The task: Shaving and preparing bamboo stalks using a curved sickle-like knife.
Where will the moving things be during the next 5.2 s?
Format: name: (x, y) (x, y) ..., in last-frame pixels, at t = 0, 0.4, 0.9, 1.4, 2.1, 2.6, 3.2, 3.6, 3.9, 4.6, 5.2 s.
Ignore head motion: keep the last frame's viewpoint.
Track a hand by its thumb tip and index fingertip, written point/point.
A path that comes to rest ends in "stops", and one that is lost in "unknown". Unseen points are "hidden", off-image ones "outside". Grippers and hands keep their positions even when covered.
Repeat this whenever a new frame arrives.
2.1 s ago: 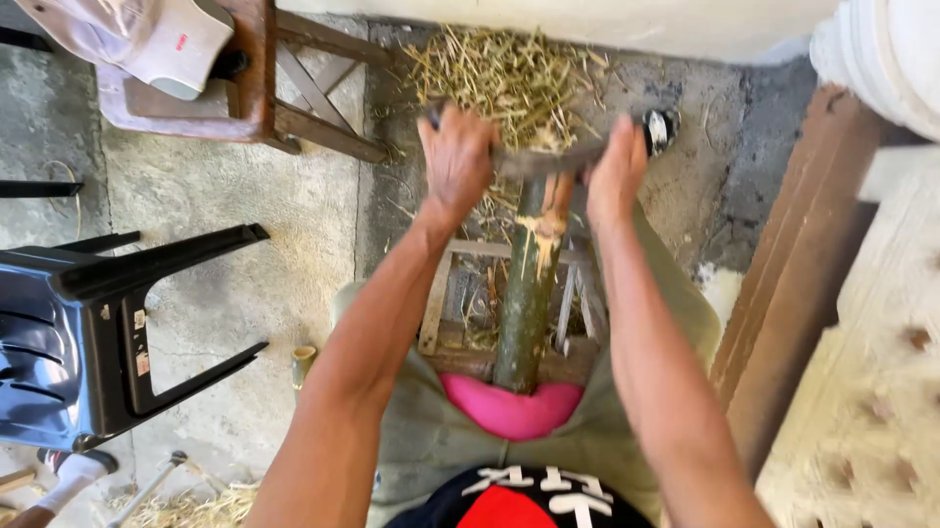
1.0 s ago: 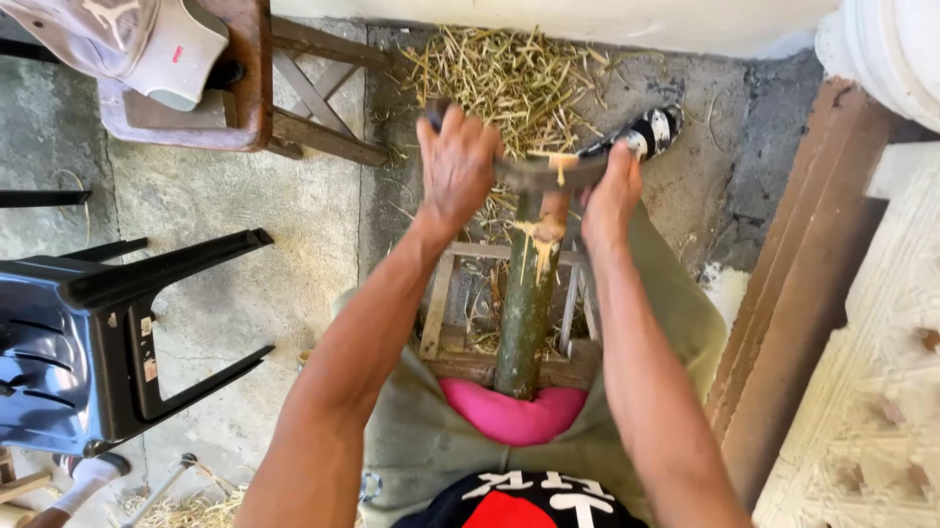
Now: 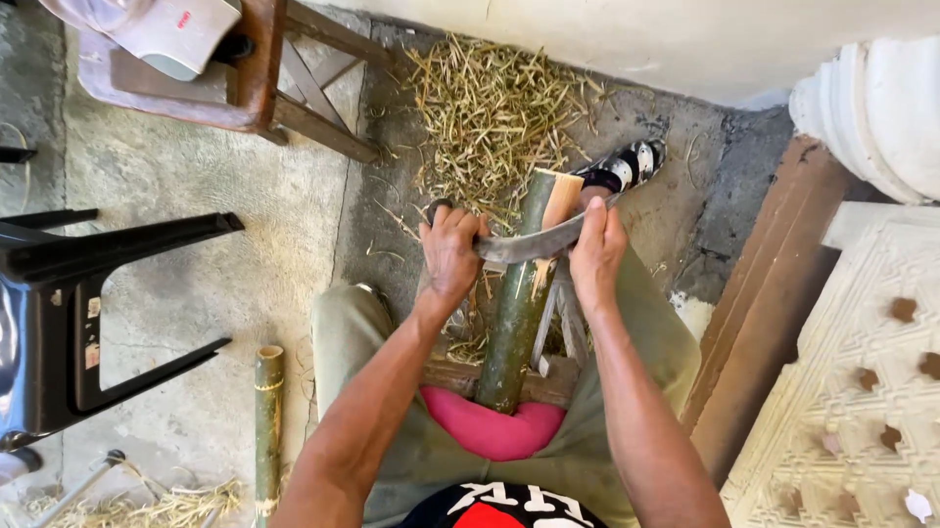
curved sickle knife: (521, 248) (524, 230) (511, 209) (493, 163) (360, 234) (322, 192) (305, 211) (299, 212) (304, 226) (304, 217) (321, 231)
green bamboo pole with shaved end: (517, 315) (517, 315) (517, 315) (517, 315) (545, 208) (560, 217) (514, 202) (523, 210) (504, 193) (504, 222) (501, 238)
left hand: (486, 214)/(478, 228) (484, 206)/(485, 213) (472, 196)/(471, 211) (470, 192)/(469, 199) (344, 273)/(330, 286) (327, 237)/(312, 253) (310, 240)/(297, 257) (303, 250)/(290, 264) (312, 249)/(304, 264) (325, 253)/(310, 258) (335, 281)/(316, 283)
right hand: (601, 195)/(582, 208) (602, 164)/(592, 189) (577, 145)/(576, 176) (588, 125)/(581, 146) (496, 244)/(561, 208) (503, 234)/(568, 216) (477, 214)/(532, 201) (499, 223)/(505, 198) (475, 224)/(497, 200) (462, 251)/(513, 231) (455, 266)/(511, 240)

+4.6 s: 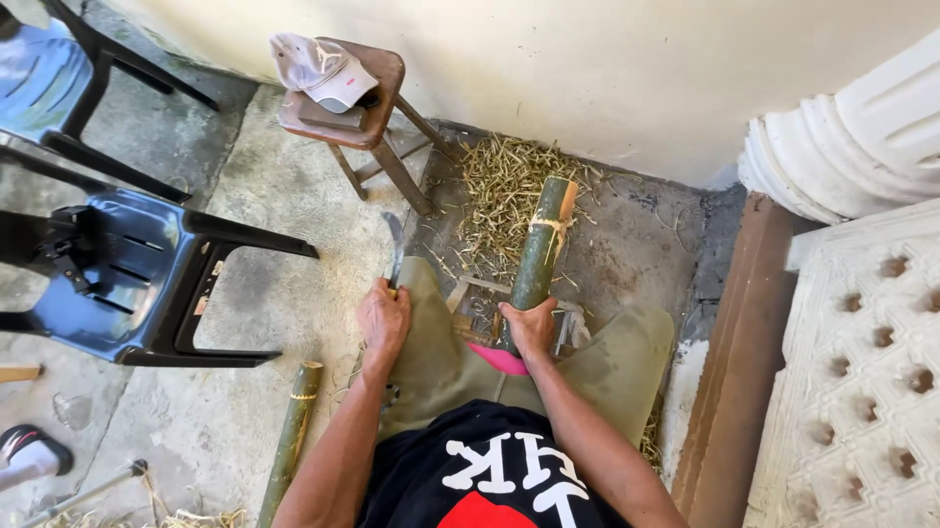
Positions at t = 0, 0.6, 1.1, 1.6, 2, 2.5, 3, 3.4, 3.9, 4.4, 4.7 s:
curved sickle knife: (397, 261) (414, 254) (383, 266) (476, 252) (535, 195) (570, 187) (576, 188) (580, 176) (567, 193) (556, 208) (563, 194)
green bamboo pole with shaved end: (535, 276) (531, 281) (528, 288) (534, 279) (556, 228) stops
left hand: (403, 289)/(391, 291) (412, 291)/(398, 293) (383, 318)/(374, 308) (452, 294)/(444, 277) (508, 205)/(504, 198) (553, 157)/(545, 159) (563, 152)/(554, 155) (568, 145)/(558, 148) (553, 158)/(547, 159) (543, 170)/(538, 170) (546, 167)/(546, 162)
right hand: (501, 305)/(541, 301) (495, 312)/(538, 305) (492, 318)/(535, 310) (508, 307)/(536, 300) (606, 181)/(594, 198) (624, 179)/(613, 195) (637, 189)/(621, 203) (637, 172)/(626, 185) (637, 187)/(620, 196) (625, 210)/(608, 220) (626, 198)/(611, 209)

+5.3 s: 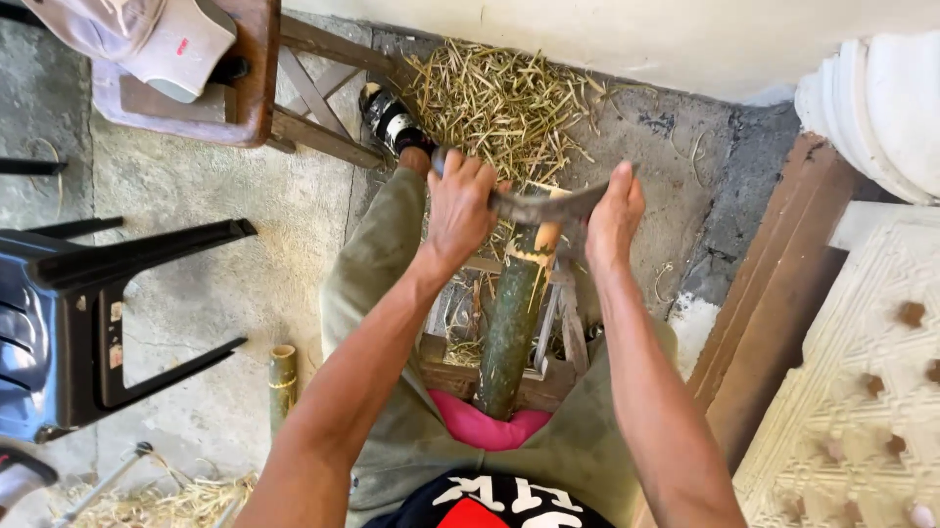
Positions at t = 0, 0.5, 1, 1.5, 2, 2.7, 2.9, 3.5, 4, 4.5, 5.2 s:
curved sickle knife: (529, 210) (528, 157) (518, 133) (517, 131) (529, 193) (459, 236) (454, 251) (494, 275) (517, 214) (507, 252) (513, 193)
green bamboo pole with shaved end: (513, 320) (513, 320) (513, 320) (513, 320) (513, 320) (489, 326) (488, 334) (497, 315) stops
left hand: (500, 186)/(490, 188) (491, 146)/(489, 155) (482, 137)/(482, 135) (479, 126)/(478, 135) (490, 170)/(487, 182) (484, 275)/(499, 282) (471, 280)/(484, 284) (461, 254)/(447, 263) (483, 176)/(481, 183) (478, 218)/(469, 233) (479, 159)/(472, 177)
right hand: (627, 165)/(606, 181) (622, 112)/(603, 131) (609, 82)/(594, 108) (602, 62)/(587, 91) (606, 111)/(594, 142) (464, 261)/(509, 229) (477, 278)/(485, 245) (592, 235)/(569, 251) (620, 178)/(593, 192) (605, 225)/(582, 241) (618, 147)/(593, 168)

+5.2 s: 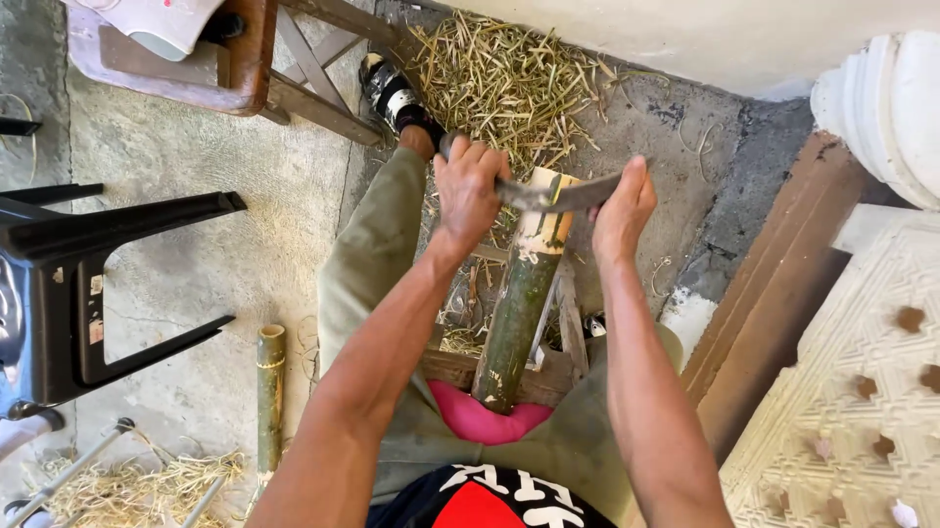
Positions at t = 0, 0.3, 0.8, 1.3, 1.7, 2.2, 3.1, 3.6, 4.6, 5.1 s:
curved sickle knife: (535, 198) (527, 212) (520, 219) (521, 217) (526, 195) (500, 271) (495, 261) (510, 237) (511, 215) (500, 233)
left hand: (506, 162)/(497, 179) (493, 174)/(487, 186) (482, 187)/(475, 196) (484, 195)/(476, 206) (484, 185)/(483, 192) (462, 240)/(465, 243) (466, 228)/(463, 233) (476, 205)/(472, 213) (475, 194)/(474, 199) (462, 202)/(458, 211)
right hand: (638, 163)/(612, 181) (628, 169)/(604, 189) (615, 173)/(592, 196) (612, 174)/(590, 198) (620, 158)/(598, 181) (592, 238)/(573, 256) (585, 241)/(563, 254) (595, 221)/(571, 233) (602, 199)/(578, 214) (600, 205)/(573, 217)

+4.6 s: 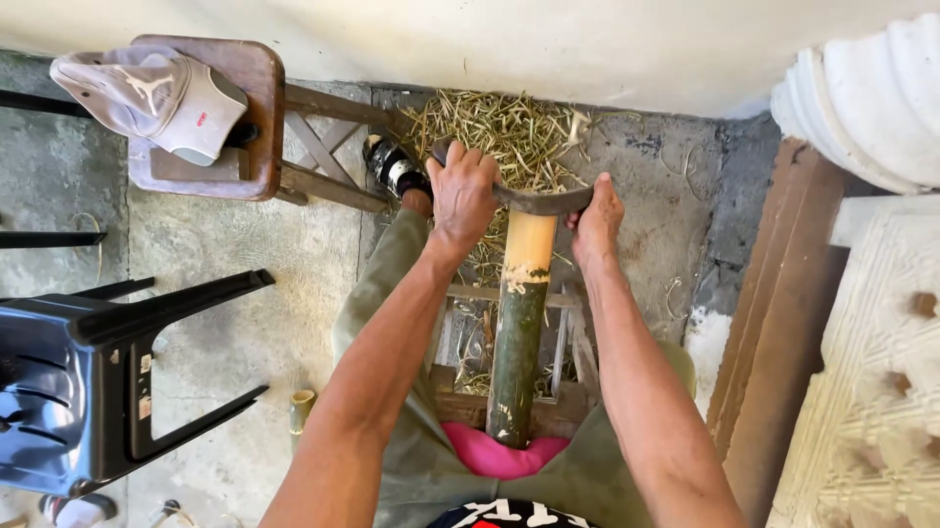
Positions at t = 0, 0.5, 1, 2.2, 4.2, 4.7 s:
curved sickle knife: (526, 201) (519, 216) (431, 262) (333, 429) hidden hidden
green bamboo pole with shaved end: (517, 340) (517, 340) (517, 359) (517, 317) (529, 339) (529, 339)
left hand: (490, 181)/(489, 183) (480, 191)/(478, 198) (452, 282)/(445, 294) (390, 487)/(368, 500) (407, 476)/(441, 475) (379, 511)/(404, 478)
right hand: (605, 175)/(587, 195) (603, 175)/(582, 194) (509, 262)/(544, 248) (484, 351)/(532, 320) unknown

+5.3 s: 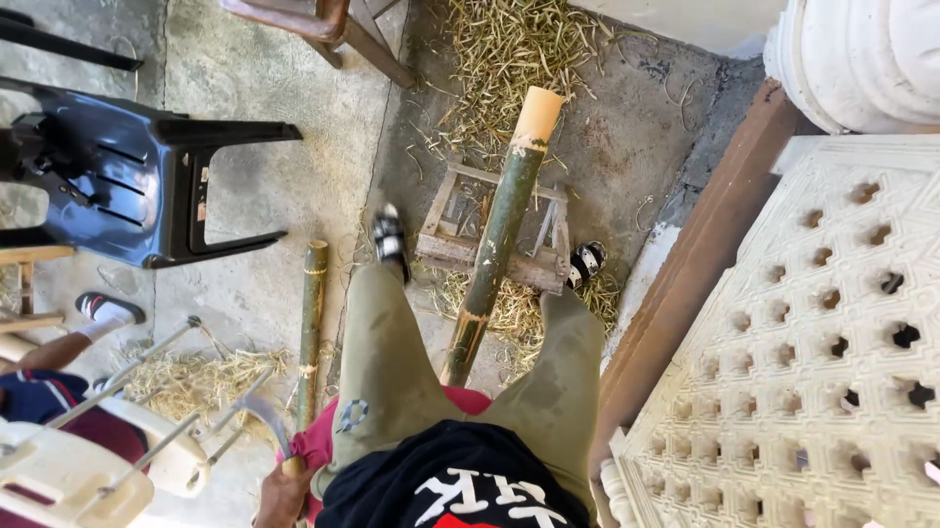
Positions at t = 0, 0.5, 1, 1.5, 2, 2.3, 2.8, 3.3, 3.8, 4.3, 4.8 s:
curved sickle knife: (270, 421) (263, 450) (260, 368) (29, 429) (290, 256) (237, 339) (242, 474) outside outside outside outside
green bamboo pole with shaved end: (485, 286) (485, 286) (485, 286) (485, 286) (485, 286) (485, 286) (485, 286) (485, 286) (485, 286) (485, 286) (428, 429)
pink cloth bundle cushion: (326, 437) (304, 461) (245, 383) (343, 442) (410, 352) (430, 333) (385, 348) outside outside outside outside
left hand: (320, 466)/(302, 464) (309, 508)/(296, 492) (288, 465)/(281, 451) (157, 467)/(159, 461) (329, 370)/(329, 369) (296, 385)/(286, 385) (275, 481)/(243, 437) outside outside outside outside
right hand: (590, 478)/(588, 470) (614, 438)/(614, 432) (456, 305)/(464, 238) (384, 485)/(374, 380) (401, 431)/(439, 350) (408, 433)/(449, 336) (356, 526)/(364, 403) outside outside (476, 377)/(494, 376) (448, 361)/(478, 354)

